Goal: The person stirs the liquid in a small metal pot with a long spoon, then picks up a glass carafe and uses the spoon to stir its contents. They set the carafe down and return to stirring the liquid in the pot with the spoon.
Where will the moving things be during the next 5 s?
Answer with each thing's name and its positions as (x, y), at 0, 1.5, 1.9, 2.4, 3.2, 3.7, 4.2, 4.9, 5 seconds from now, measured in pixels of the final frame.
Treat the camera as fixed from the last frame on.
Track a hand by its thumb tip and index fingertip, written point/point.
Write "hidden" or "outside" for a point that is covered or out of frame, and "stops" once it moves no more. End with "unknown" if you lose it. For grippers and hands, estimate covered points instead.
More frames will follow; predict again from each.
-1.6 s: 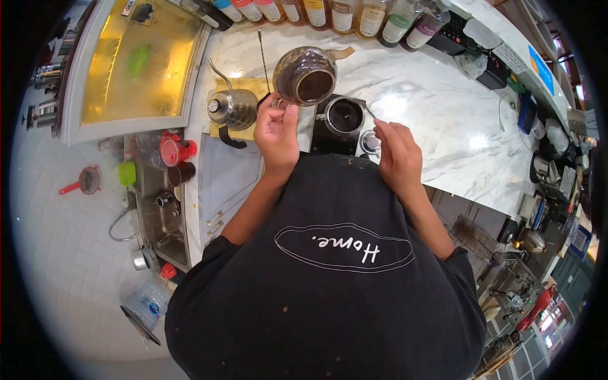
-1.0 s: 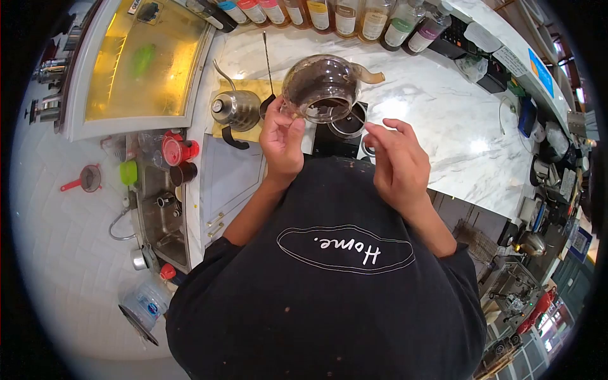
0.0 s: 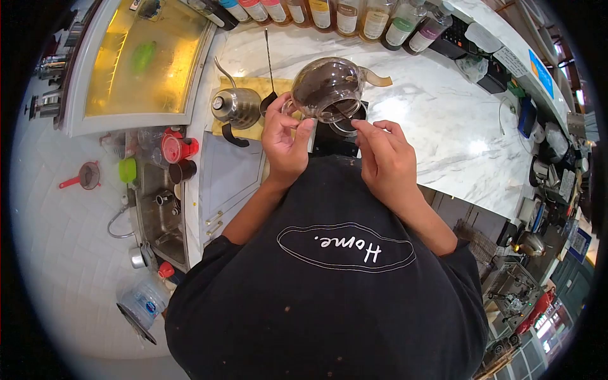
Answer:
glass carafe with coffee grounds: (328, 89) (307, 74) (313, 80) (309, 90) (286, 98) (268, 99) (260, 91) (269, 94) (272, 92)
short metal spoon: (343, 114) (372, 114) (371, 128) (392, 137) (287, 130) (263, 128) (253, 119) (274, 112) (283, 111)
left hand: (310, 121)/(298, 121) (294, 104)/(288, 108) (300, 109)/(291, 114) (288, 123)/(283, 127) (260, 132)/(253, 134) (244, 129)/(236, 129) (238, 120)/(229, 120) (249, 114)/(239, 118) (251, 112)/(242, 116)
right hand: (360, 136)/(355, 122) (400, 127)/(390, 119) (393, 147)/(388, 137) (412, 170)/(407, 153) (308, 156)/(295, 141) (283, 154)/(271, 140) (271, 144)/(260, 128) (298, 124)/(290, 115) (306, 124)/(299, 115)

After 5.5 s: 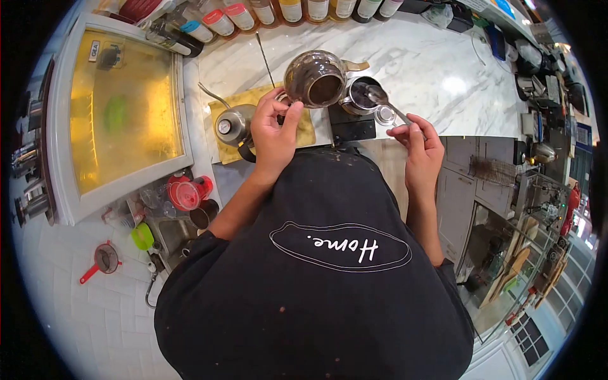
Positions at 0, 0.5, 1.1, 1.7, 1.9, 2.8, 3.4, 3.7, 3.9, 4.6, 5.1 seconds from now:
glass carafe with coffee grounds: (315, 79) (308, 78) (318, 77) (324, 89) (321, 90) (318, 90) (297, 77) (310, 74) (313, 73) (373, 89) (443, 98)
short metal spoon: (391, 106) (380, 102) (395, 101) (336, 107) (334, 109) (339, 115) (390, 105) (388, 102) (381, 110) (383, 100) (437, 83)
left hand: (300, 102)/(291, 108) (291, 103)/(285, 108) (298, 102)/(294, 109) (300, 122)/(293, 127) (299, 124)/(291, 129) (296, 120)/(287, 125) (282, 104)/(278, 109) (287, 96)/(288, 105) (290, 94)/(292, 104) (349, 110)/(345, 119) (429, 111)/(425, 119)
right hand: (414, 122)/(405, 114) (400, 128)/(397, 114) (422, 128)/(425, 114) (365, 135)/(356, 120) (365, 138)/(355, 124) (354, 134)/(348, 120) (414, 124)/(407, 112) (403, 128)/(403, 114) (396, 134)/(394, 122) (424, 113)/(423, 102) (493, 120)/(495, 107)

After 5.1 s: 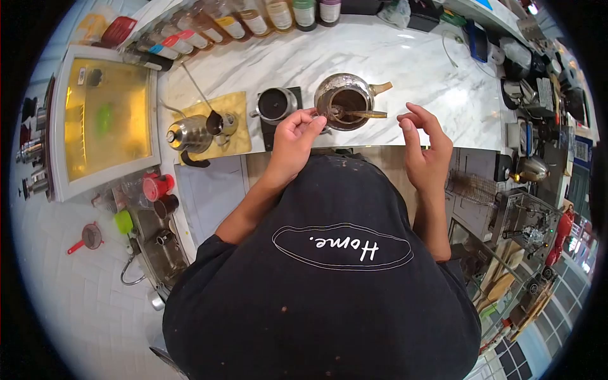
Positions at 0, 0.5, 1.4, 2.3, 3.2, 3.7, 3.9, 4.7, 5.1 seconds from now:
glass carafe with coffee grounds: (344, 101) (367, 95) (366, 90) stops
long twisted bar spoon: (199, 92) (199, 92) (199, 92) (199, 92) (208, 111) (304, 112) (303, 115) (305, 110) (306, 105)
left hand: (321, 117)/(318, 126) (355, 98)/(352, 106) (337, 132)/(329, 122) (190, 155)/(190, 148) (177, 155)/(178, 147) (214, 137)/(214, 127) (233, 124)/(233, 115) (255, 111)/(256, 107) (254, 110)/(256, 107)
right hand: (405, 120)/(409, 104) (442, 126)/(447, 112) (406, 110)/(407, 96) (209, 88)/(214, 80) (200, 113)/(204, 108) (318, 115)/(316, 111) (299, 114)/(299, 112) (297, 110)/(297, 107) (301, 108)/(301, 105)

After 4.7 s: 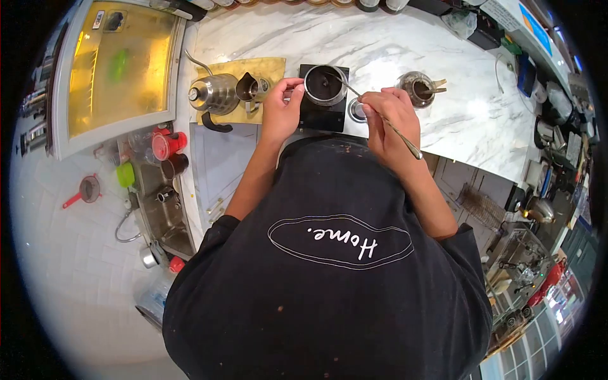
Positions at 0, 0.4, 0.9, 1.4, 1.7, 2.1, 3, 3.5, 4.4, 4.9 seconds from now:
long twisted bar spoon: (371, 105) (373, 101) (376, 108) (367, 117) (367, 116) (348, 127) (335, 126) (343, 124) (335, 131) (331, 130)
right hand: (362, 104)/(366, 101) (367, 103)/(369, 100) (373, 108)/(375, 106) (368, 121)/(368, 117) (365, 119)/(364, 112) (341, 131)/(341, 121) (331, 130)/(331, 122) (343, 127)/(342, 122) (335, 134)/(335, 127) (332, 134)/(333, 127)

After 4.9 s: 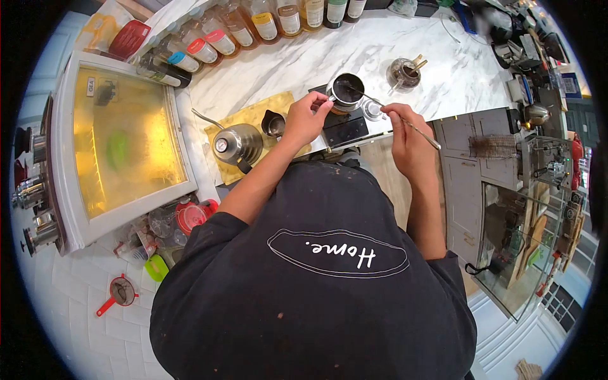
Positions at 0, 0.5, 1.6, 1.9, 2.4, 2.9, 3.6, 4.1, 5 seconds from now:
long twisted bar spoon: (389, 110) (387, 110) (396, 109) (392, 107) (396, 108) (394, 110) (400, 88) (400, 76) (413, 70)
right hand: (393, 111)/(390, 107) (390, 111)/(386, 107) (399, 111)/(396, 107) (393, 111)/(389, 107) (399, 109)/(395, 105) (397, 111)/(393, 107) (403, 90)/(399, 88) (404, 80)/(399, 75) (419, 74)/(413, 72)

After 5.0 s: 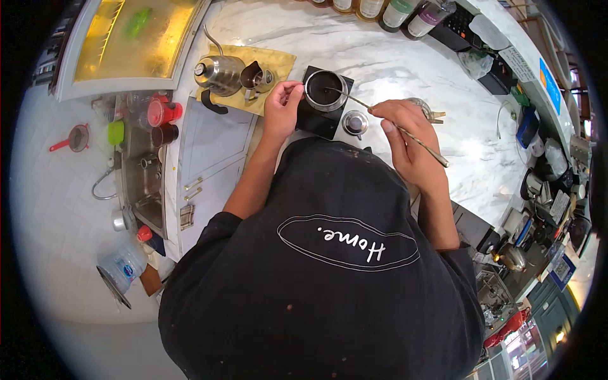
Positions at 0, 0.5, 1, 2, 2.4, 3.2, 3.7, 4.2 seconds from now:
long twisted bar spoon: (383, 114) (387, 120) (383, 127) (332, 137) (332, 131) (323, 126) (330, 131) (325, 123)
right hand: (385, 122)/(380, 115) (391, 127)/(386, 119) (390, 136)/(385, 128) (334, 137)/(331, 135) (330, 131)/(332, 128) (319, 128)/(320, 119) (328, 136)/(330, 128) (324, 126)/(322, 118)

